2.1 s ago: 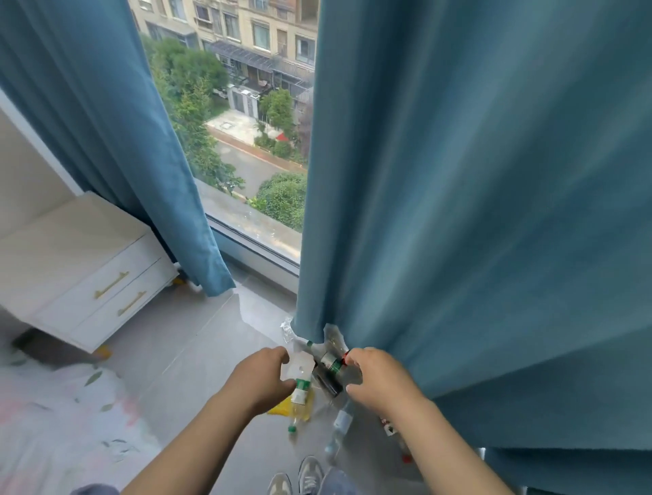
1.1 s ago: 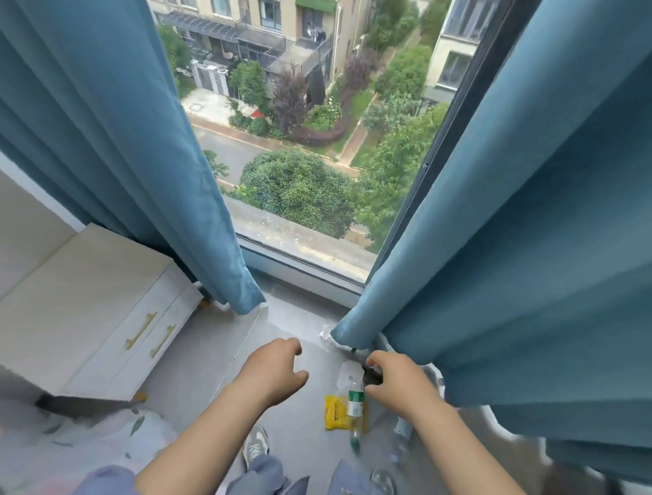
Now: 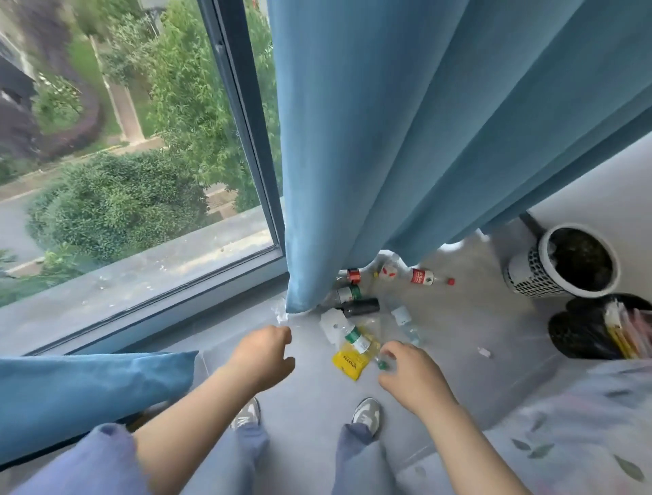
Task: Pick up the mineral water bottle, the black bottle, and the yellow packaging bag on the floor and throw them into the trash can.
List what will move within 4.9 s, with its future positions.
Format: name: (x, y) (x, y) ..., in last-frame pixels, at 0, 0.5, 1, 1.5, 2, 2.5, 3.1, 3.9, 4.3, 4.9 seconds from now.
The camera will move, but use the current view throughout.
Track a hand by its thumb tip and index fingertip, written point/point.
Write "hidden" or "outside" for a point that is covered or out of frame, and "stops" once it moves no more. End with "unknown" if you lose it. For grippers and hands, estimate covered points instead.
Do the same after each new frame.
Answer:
clear water bottle with green label and cap: (359, 341) (359, 341) (354, 339) (349, 337) (355, 337) (358, 337) (358, 342) (396, 361) (399, 365) (398, 366)
left hand: (293, 350)/(290, 333) (291, 348)/(290, 337) (298, 327)/(301, 317) (292, 335)/(294, 323) (289, 332)/(291, 318) (298, 343)/(302, 330) (296, 346)/(302, 333) (344, 336)/(344, 331) (337, 342)/(343, 329) (344, 333)/(341, 331)
right hand: (385, 370)/(380, 349) (350, 360)/(352, 348) (328, 332)/(329, 321) (338, 344)/(340, 330) (345, 345)/(349, 329) (347, 348)/(356, 325) (351, 352)/(359, 336) (383, 366)/(396, 365) stops

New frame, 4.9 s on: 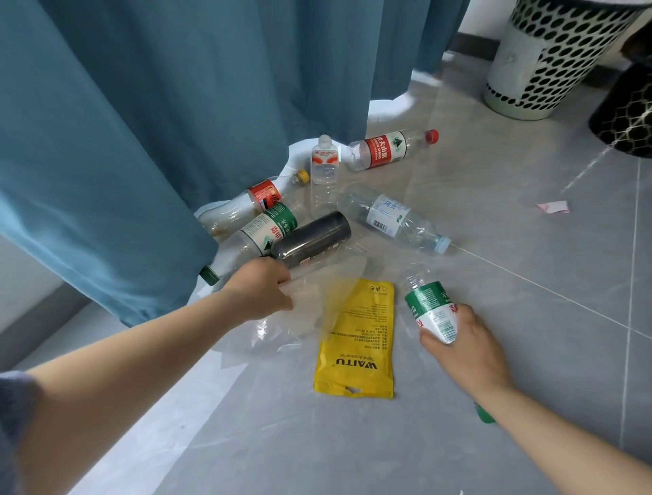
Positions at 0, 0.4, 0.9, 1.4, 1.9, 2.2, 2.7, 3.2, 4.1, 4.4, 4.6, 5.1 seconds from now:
clear water bottle with green label and cap: (437, 317) (438, 319) (438, 319) (439, 320) (437, 320) (444, 302) outside hidden hidden hidden hidden hidden
yellow packaging bag with clear and white wrappers: (357, 339) (358, 341) (366, 341) (372, 347) (362, 347) (352, 309) (356, 72) hidden hidden hidden hidden hidden
left hand: (291, 300)/(277, 295) (328, 319)/(311, 315) (346, 329)/(338, 334) (348, 335)/(351, 314) (343, 341)/(335, 335) (334, 306)/(330, 306) outside unknown
right hand: (420, 329)/(448, 316) (423, 331)/(450, 319) (424, 331)/(451, 319) (424, 331)/(452, 317) (423, 332)/(449, 319) (423, 313)/(451, 297) outside unknown

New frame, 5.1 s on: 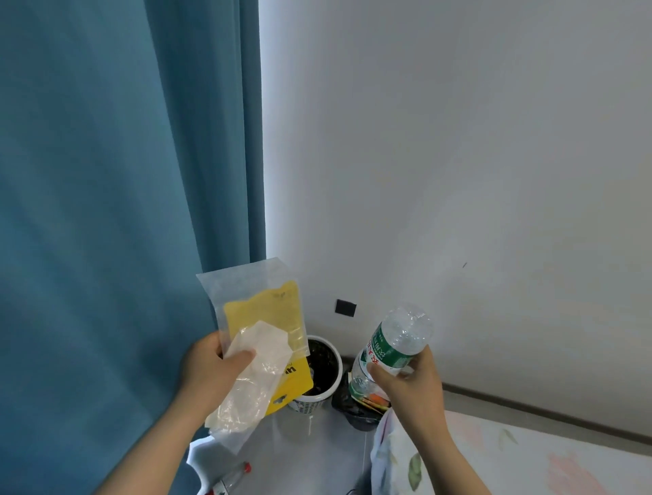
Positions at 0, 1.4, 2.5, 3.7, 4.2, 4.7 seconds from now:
clear water bottle with green label and cap: (388, 353) (337, 365) hidden (317, 356) stops
yellow packaging bag with clear and white wrappers: (262, 349) (278, 348) (341, 350) (390, 370) (378, 383) (376, 390)
left hand: (253, 349)/(246, 351) (273, 353)/(265, 349) (346, 348)/(339, 346) (368, 355)/(356, 356) (350, 367)/(346, 366) (343, 372)/(340, 370)
right hand: (369, 366)/(392, 339) (319, 344)/(328, 334) (349, 349)/(354, 356) (394, 377)/(399, 377) (384, 390)/(388, 392) (378, 397)/(388, 406)

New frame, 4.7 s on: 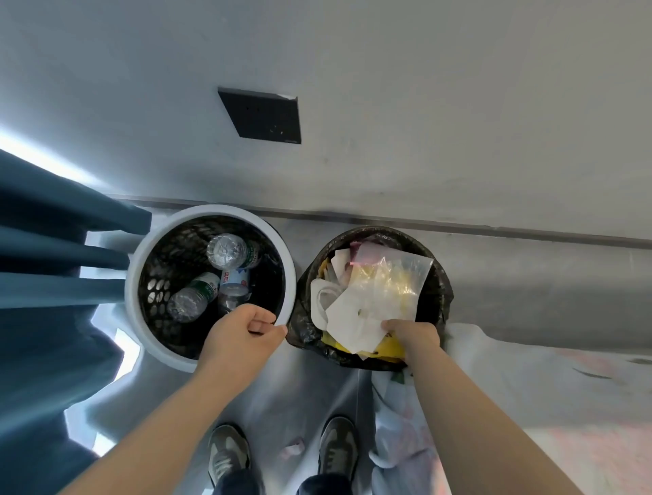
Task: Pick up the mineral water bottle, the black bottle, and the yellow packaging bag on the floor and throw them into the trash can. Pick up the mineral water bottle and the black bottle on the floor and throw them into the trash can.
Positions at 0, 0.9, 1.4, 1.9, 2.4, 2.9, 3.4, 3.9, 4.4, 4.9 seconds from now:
left hand: (283, 323)/(274, 317) outside unknown
right hand: (382, 323)/(404, 329) outside/(350, 426) unknown

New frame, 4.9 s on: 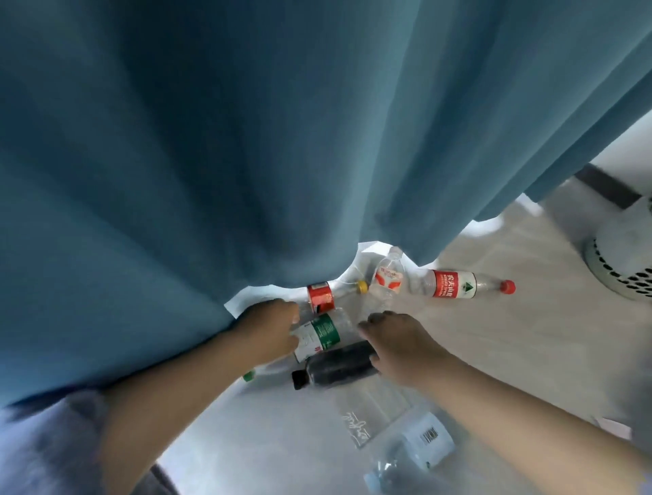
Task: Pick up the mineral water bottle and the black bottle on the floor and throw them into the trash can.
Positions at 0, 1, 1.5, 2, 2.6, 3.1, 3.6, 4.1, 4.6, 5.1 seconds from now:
clear water bottle with green label and cap: (309, 340) (302, 339) (303, 339) (305, 340) (311, 336) (326, 326) (376, 302) (481, 252) hidden hidden
black bottle: (339, 365) (329, 372) (330, 371) (332, 374) (340, 374) (395, 360) (509, 302) outside hidden hidden
left hand: (297, 332)/(297, 320) (285, 346)/(283, 324) (282, 353)/(282, 332) (286, 360)/(285, 333) (300, 364)/(291, 334) (318, 341)/(301, 312) (372, 299)/(352, 268) (510, 187)/(452, 146) unknown
right hand: (369, 346)/(360, 328) (358, 376)/(343, 345) (358, 377)/(345, 346) (363, 387)/(355, 352) (367, 392)/(364, 354) (389, 367)/(397, 338) (495, 308)/(529, 269) outside unknown

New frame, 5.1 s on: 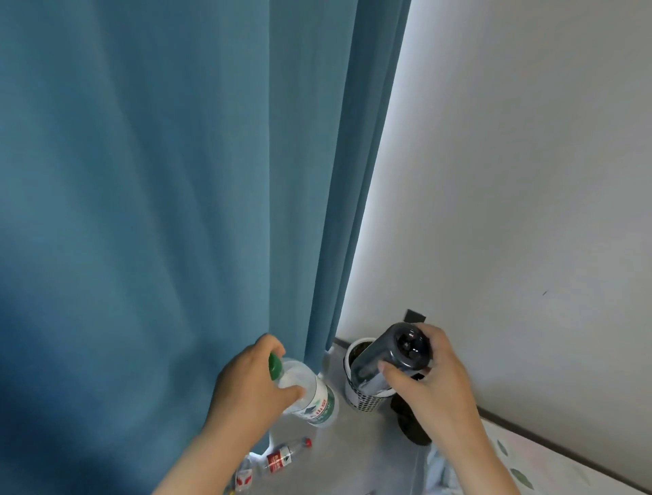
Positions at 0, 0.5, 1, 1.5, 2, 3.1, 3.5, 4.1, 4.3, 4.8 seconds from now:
clear water bottle with green label and cap: (308, 393) (377, 376) (385, 328) (389, 314) (389, 323) (369, 364) (365, 352) stops
black bottle: (388, 358) (451, 351) (442, 322) (439, 319) (430, 328) (400, 374) (394, 376) (375, 368) stops
left hand: (308, 383)/(285, 352) (401, 360)/(381, 328) (399, 298)/(385, 279) (402, 280)/(388, 269) (401, 294)/(391, 287) (377, 348)/(367, 342) (370, 359)/(366, 356) (363, 356)/(362, 355) (363, 348)/(362, 348) (369, 320)/(365, 319)
right hand: (379, 369)/(401, 329) (466, 356)/(484, 322) (446, 306)/(457, 285) (443, 295)/(452, 280) (438, 301)/(446, 292) (399, 349)/(406, 341) (395, 351)/(402, 343) (386, 351)/(387, 344) (388, 347)/(387, 340) (398, 320)/(393, 315)

